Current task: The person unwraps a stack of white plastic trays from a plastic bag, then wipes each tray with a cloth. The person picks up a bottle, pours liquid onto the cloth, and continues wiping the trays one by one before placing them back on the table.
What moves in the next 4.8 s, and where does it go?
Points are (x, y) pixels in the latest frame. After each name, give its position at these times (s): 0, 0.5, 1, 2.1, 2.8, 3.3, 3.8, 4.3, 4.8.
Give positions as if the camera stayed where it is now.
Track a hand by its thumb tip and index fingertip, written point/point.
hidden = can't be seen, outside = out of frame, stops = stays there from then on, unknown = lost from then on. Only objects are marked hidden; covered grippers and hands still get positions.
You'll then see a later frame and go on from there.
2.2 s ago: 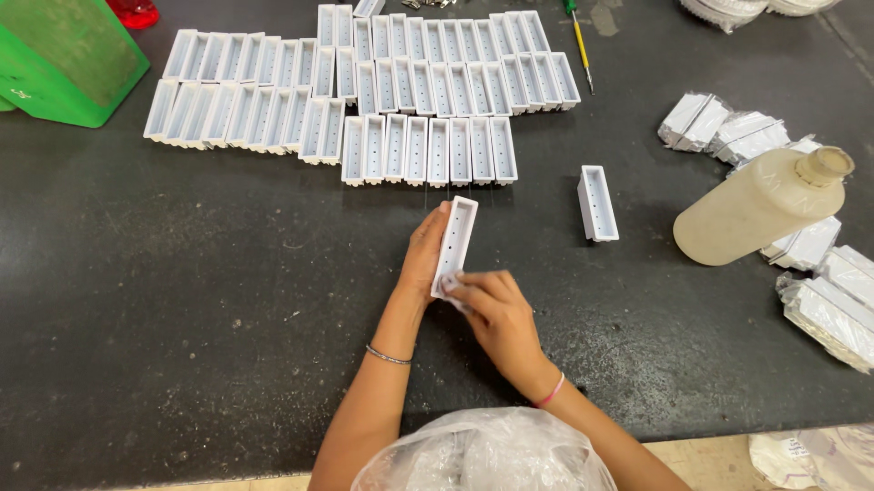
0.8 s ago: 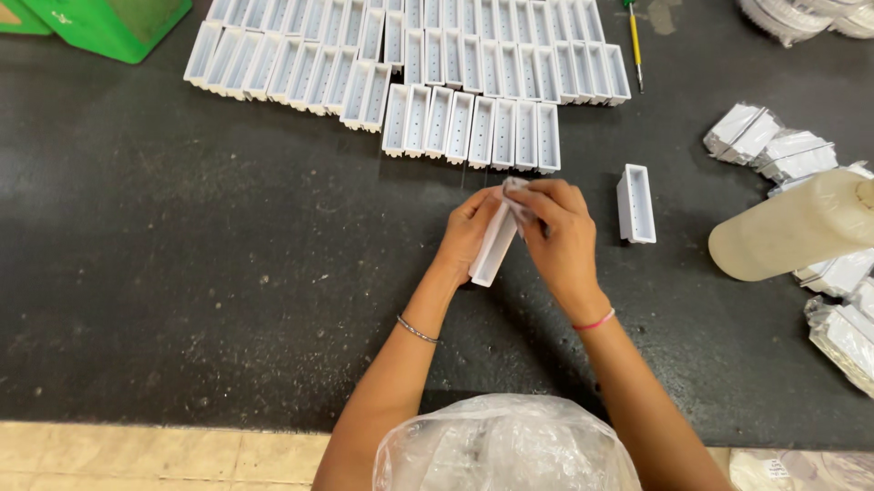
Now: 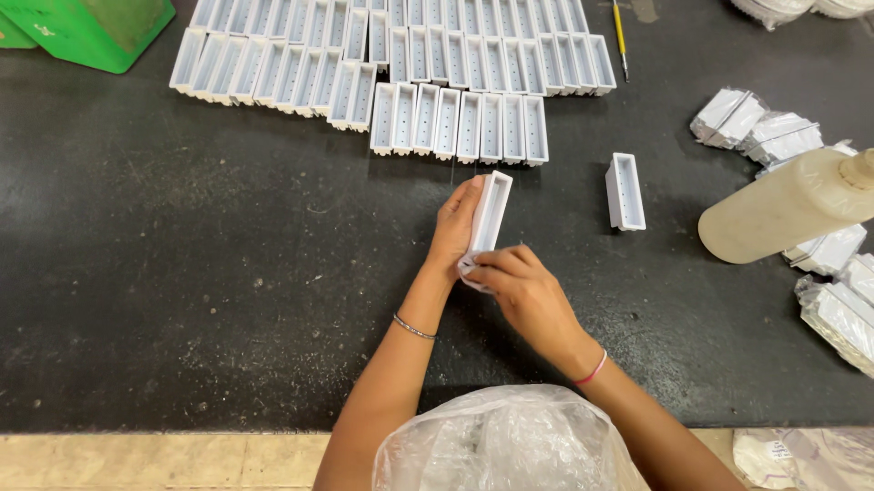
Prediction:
white plastic tray: (488, 221) (476, 220) (479, 220) (486, 232) (483, 233) (486, 233) (485, 232) (467, 220) (472, 227)
grey wiping cloth: (472, 271) (526, 228) (533, 192) (529, 203) (527, 205) (530, 204) (526, 204) (478, 298) (542, 212)
left hand: (474, 181)/(493, 185) (465, 177)/(485, 185) (469, 177)/(488, 186) (483, 185)/(502, 192) (482, 185)/(501, 193) (484, 188)/(502, 196) (481, 186)/(501, 193) (457, 175)/(478, 192) (469, 179)/(490, 181)
right hand: (494, 290)/(470, 273) (535, 241)/(526, 212) (540, 186)/(543, 171) (521, 195)/(528, 196) (522, 197)/(528, 198) (525, 196)/(530, 197) (522, 200)/(531, 197) (489, 304)/(482, 287) (546, 215)/(546, 185)

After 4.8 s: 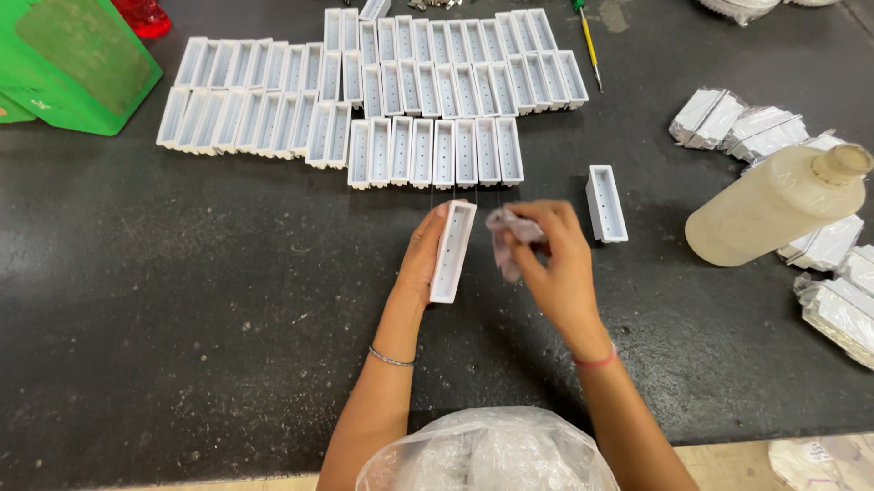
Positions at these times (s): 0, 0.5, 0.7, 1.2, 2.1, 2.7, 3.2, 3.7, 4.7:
white plastic tray: (452, 252) (461, 255) (453, 240) (455, 235) (462, 241) (466, 251) (467, 256) (460, 260) (454, 299)
grey wiping cloth: (509, 237) (469, 221) (449, 283) (503, 287) (449, 265) (465, 210) (466, 333) (523, 361) (530, 349)
left hand: (443, 207)/(466, 206) (452, 209)/(465, 203) (436, 203)/(452, 201) (434, 202)/(459, 198) (416, 206)/(467, 205) (430, 207)/(475, 204) (434, 206)/(473, 205) (424, 205)/(473, 200) (489, 247)/(496, 235)
right hand: (514, 239)/(510, 211) (472, 231)/(463, 211) (460, 289)/(442, 270) (505, 279)/(492, 264) (466, 261)/(447, 244) (483, 215)/(466, 196) (483, 336)/(464, 326) (520, 353)/(507, 339) (530, 340)/(524, 325)

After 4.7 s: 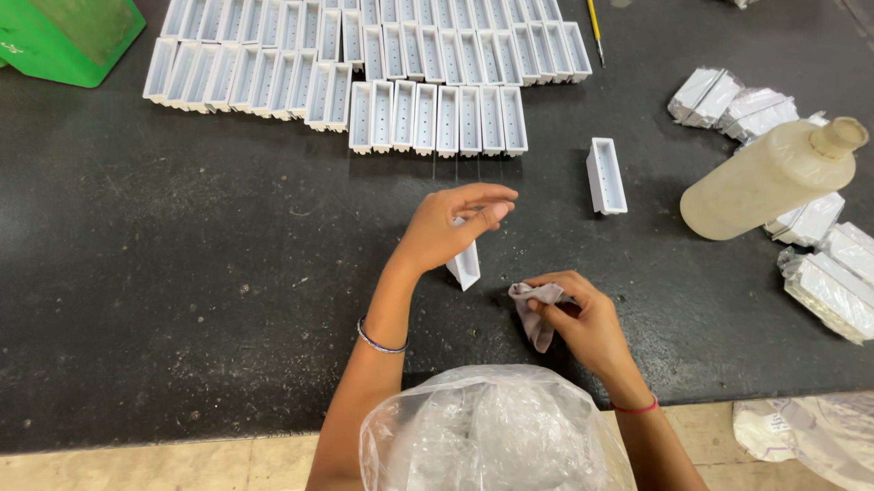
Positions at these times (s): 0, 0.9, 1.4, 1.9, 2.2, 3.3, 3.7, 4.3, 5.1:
white plastic tray: (464, 259) (478, 290) (486, 307) (484, 250) (508, 262) (516, 262) (502, 258) (500, 254) (508, 263)
grey wiping cloth: (535, 311) (562, 316) (542, 303) (550, 303) (553, 302) (561, 297) (562, 283) (497, 263) (518, 282)
left hand: (503, 206)/(507, 197) (542, 226)/(498, 198) (459, 251)/(458, 210) (474, 199)/(472, 151) (497, 233)/(524, 183) (498, 238)/(543, 190) (475, 213)/(464, 163) (485, 219)/(475, 163) (480, 229)/(470, 173)
right hand: (535, 303)/(529, 288) (562, 311)/(559, 293) (541, 297)/(542, 282) (550, 298)/(552, 279) (554, 297)/(556, 279) (561, 290)/(563, 274) (563, 273)/(565, 258) (509, 279)/(494, 259) (534, 294)/(515, 273)

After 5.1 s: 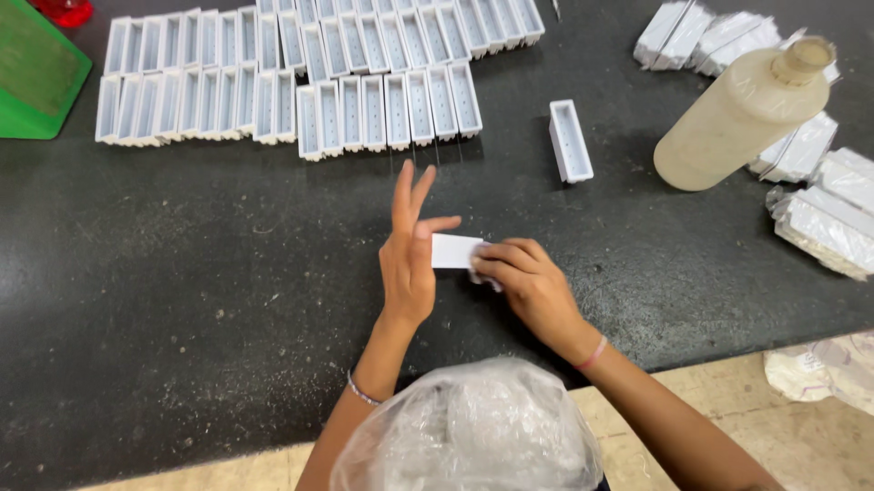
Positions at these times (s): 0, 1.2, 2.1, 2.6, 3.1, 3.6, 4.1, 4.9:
white plastic tray: (457, 252) (439, 242) (440, 237) (492, 248) (432, 236) (430, 232) (418, 227) (450, 255)
grey wiping cloth: (482, 267) (530, 163) (535, 196) (523, 185) (523, 191) (526, 170) (515, 196) (488, 219)
left hand: (419, 223)/(407, 165) (380, 192)/(384, 154) (384, 195)/(387, 159) (443, 172)/(449, 148) (344, 169)/(363, 160) (396, 241)/(388, 197) (406, 200)/(412, 178) (447, 212)/(470, 206)
right hand: (501, 277)/(476, 259) (541, 168)/(531, 146) (561, 199)/(528, 189) (533, 178)/(529, 161) (532, 166)/(534, 167) (550, 159)/(544, 152) (556, 159)/(539, 164) (497, 206)/(485, 196)

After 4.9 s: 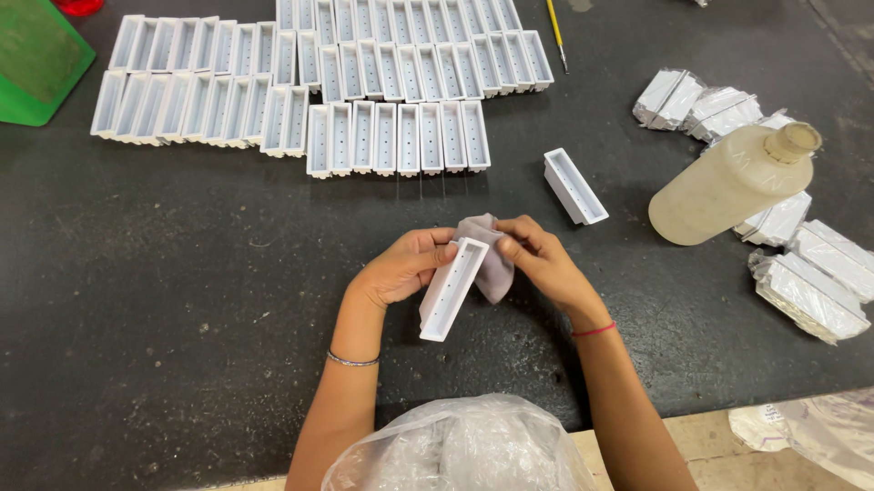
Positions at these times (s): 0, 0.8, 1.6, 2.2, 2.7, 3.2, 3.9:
white plastic tray: (452, 288) (454, 290) (444, 291) (459, 299) (461, 287) (403, 225) (429, 240)
grey wiping cloth: (490, 255) (491, 251) (489, 270) (507, 233) (514, 230) (498, 196) (459, 209)
left hand: (454, 246)/(475, 241) (458, 252)/(479, 240) (453, 254)/(470, 243) (475, 273)/(490, 225) (463, 251)/(478, 216) (388, 187)/(423, 191) (409, 189)/(435, 200)
right hand: (501, 244)/(489, 232) (495, 248)/(499, 198) (487, 257)/(485, 255) (530, 214)/(512, 222) (536, 205)/(512, 213) (514, 188)/(512, 179) (460, 208)/(463, 193)

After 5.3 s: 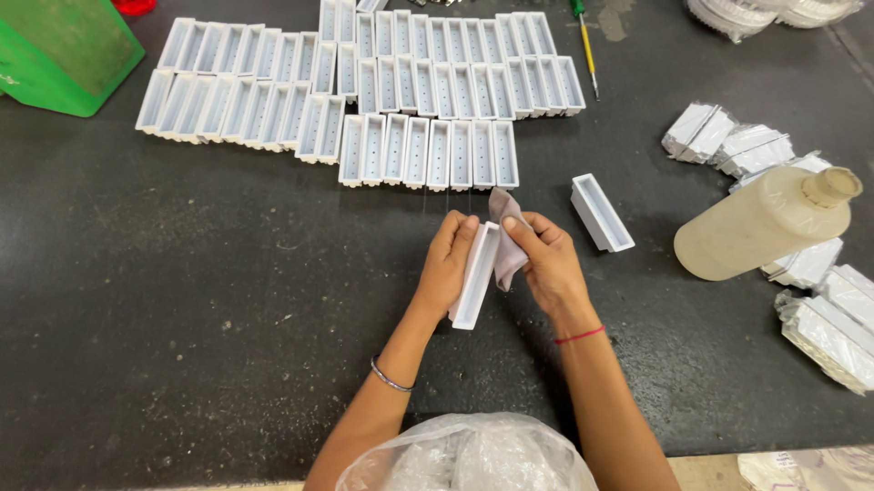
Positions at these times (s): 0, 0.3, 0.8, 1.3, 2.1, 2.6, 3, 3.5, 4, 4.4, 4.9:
white plastic tray: (474, 276) (458, 262) (466, 269) (408, 234) (386, 230) (389, 231) (388, 227) (396, 226) (499, 213) (551, 196) (523, 148)
grey wiping cloth: (508, 240) (484, 253) (496, 242) (455, 290) (471, 272) (468, 270) (460, 299) (427, 296) (516, 270) (559, 248) (522, 189)
left hand: (471, 219)/(474, 239) (443, 211)/(454, 232) (462, 214)/(463, 234) (369, 197)/(389, 213) (343, 191)/(371, 187) (346, 190)/(377, 186) (343, 188)/(369, 192) (355, 197)/(374, 198) (413, 202)/(399, 194) (399, 198)/(392, 191) (395, 196)/(391, 190)
right hand: (513, 219)/(502, 225) (482, 231)/(478, 232) (500, 226)/(493, 230) (442, 273)/(442, 273) (463, 258)/(464, 259) (459, 258)/(461, 258) (454, 304)/(451, 290) (430, 306)/(427, 291) (516, 274)/(514, 259) (558, 246)/(558, 231) (532, 196)/(530, 188)

